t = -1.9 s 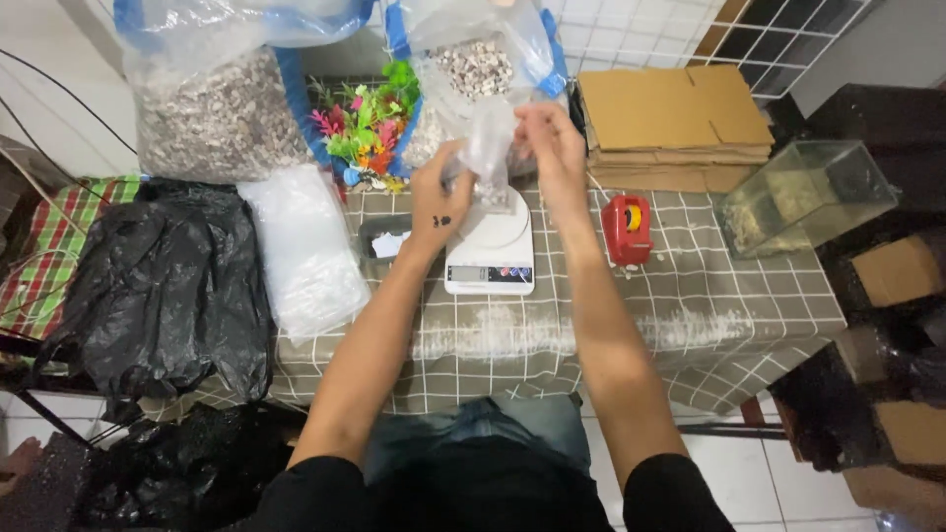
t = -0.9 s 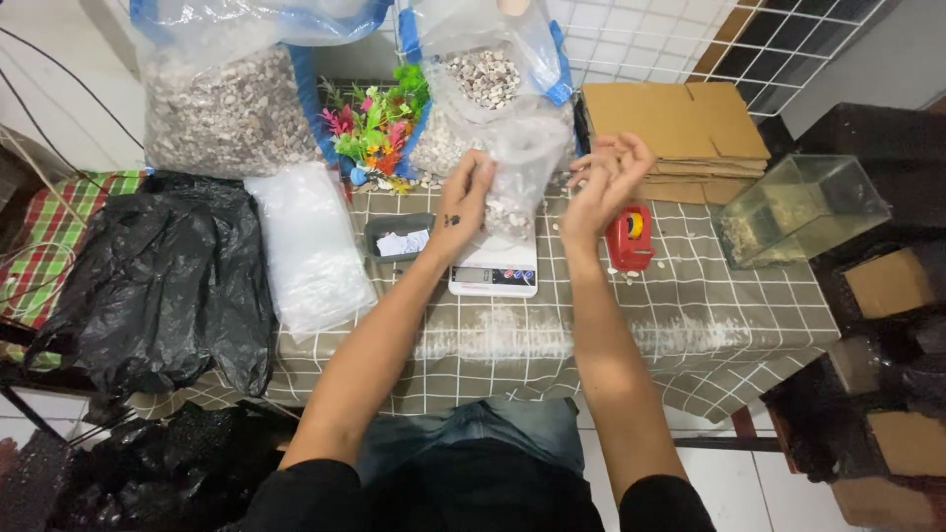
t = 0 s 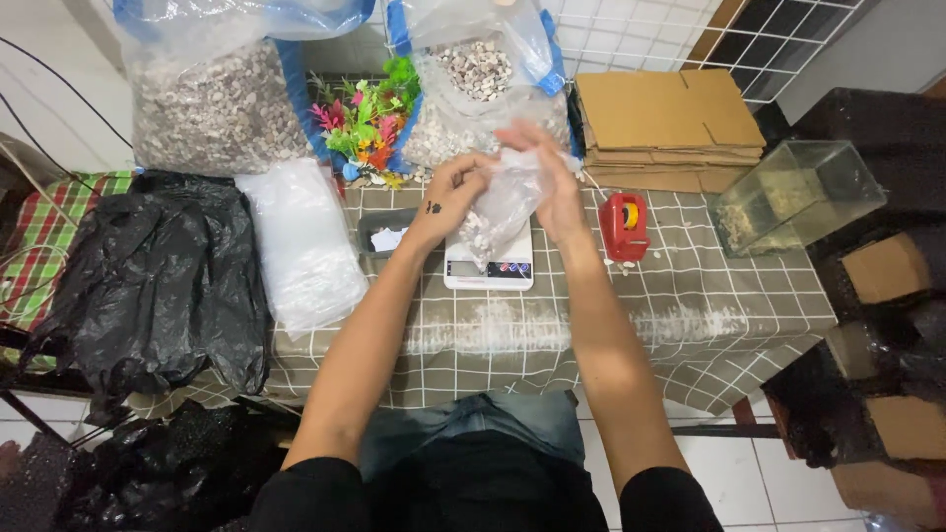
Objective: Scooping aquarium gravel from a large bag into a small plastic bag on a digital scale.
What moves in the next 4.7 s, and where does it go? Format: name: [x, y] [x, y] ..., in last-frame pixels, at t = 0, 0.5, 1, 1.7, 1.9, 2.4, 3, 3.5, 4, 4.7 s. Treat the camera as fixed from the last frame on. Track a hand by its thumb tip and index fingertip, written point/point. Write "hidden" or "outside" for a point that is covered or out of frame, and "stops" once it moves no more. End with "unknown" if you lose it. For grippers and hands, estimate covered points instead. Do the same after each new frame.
small clear plastic bag of gravel: [500, 204] [499, 204] [497, 204] [489, 214] [494, 211] [482, 214] [490, 212] [508, 202] [500, 172] [510, 171]
left hand: [488, 173]/[501, 166] [484, 177]/[492, 170] [485, 179]/[492, 179] [493, 181]/[497, 183] [492, 184]/[498, 183] [484, 177]/[489, 180] [487, 177]/[495, 182] [506, 177]/[511, 177] [485, 156]/[490, 156] [482, 155]/[487, 166]
right hand: [540, 145]/[518, 115] [592, 132]/[556, 121] [541, 147]/[541, 134] [522, 169]/[518, 155] [555, 151]/[566, 147] [508, 188]/[493, 150] [521, 179]/[508, 163] [554, 153]/[561, 151] [539, 144]/[541, 126] [536, 155]/[559, 102]

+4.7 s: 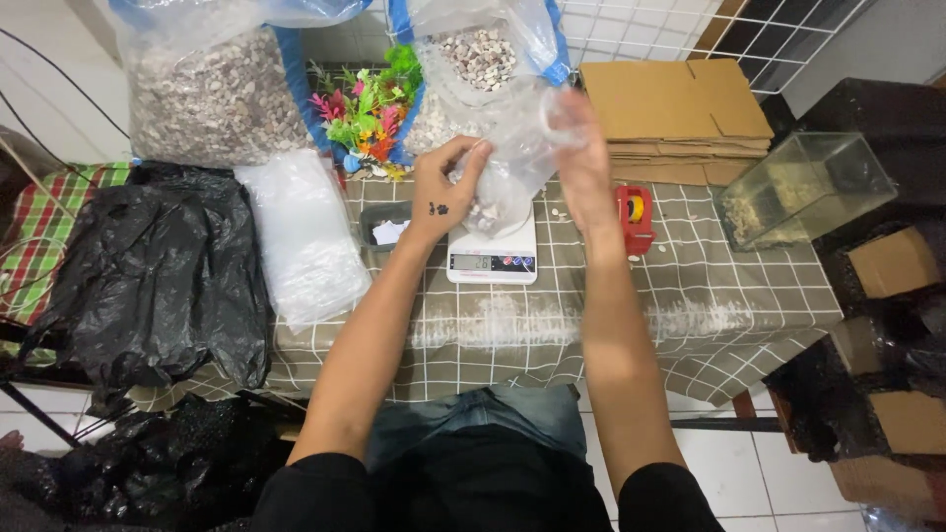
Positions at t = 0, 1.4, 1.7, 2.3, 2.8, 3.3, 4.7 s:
small clear plastic bag of gravel: [514, 163] [516, 188] [517, 181] [515, 163] [479, 115] [489, 161] [494, 194]
left hand: [486, 146]/[491, 157] [490, 158]/[495, 170] [485, 159]/[493, 167] [476, 144]/[477, 160] [431, 127]/[440, 124] [438, 117]/[434, 94] [454, 134]/[455, 114]
right hand: [541, 146]/[566, 91] [573, 139]/[569, 118] [640, 121]/[640, 113] [600, 125]/[603, 123] [525, 161]/[514, 116] [513, 163]/[509, 155] [520, 180]/[517, 181]

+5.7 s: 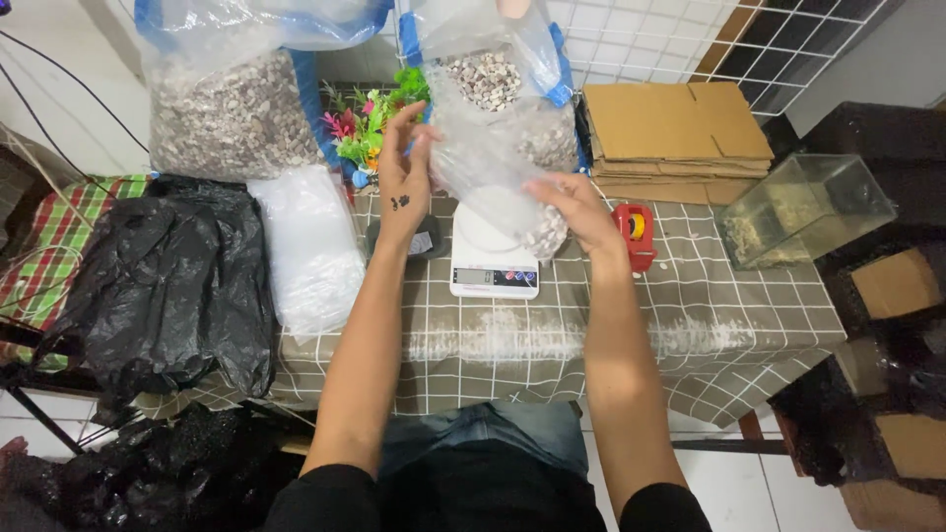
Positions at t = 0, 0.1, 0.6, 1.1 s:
small clear plastic bag of gravel: [497, 183] [496, 172] [516, 133] [526, 135]
left hand: [418, 133]/[421, 104] [422, 130]/[421, 105] [458, 161]/[433, 102] [478, 161]/[495, 165]
right hand: [524, 181]/[521, 178] [534, 170]/[528, 169] [566, 148]/[538, 134] [549, 153]/[533, 131]

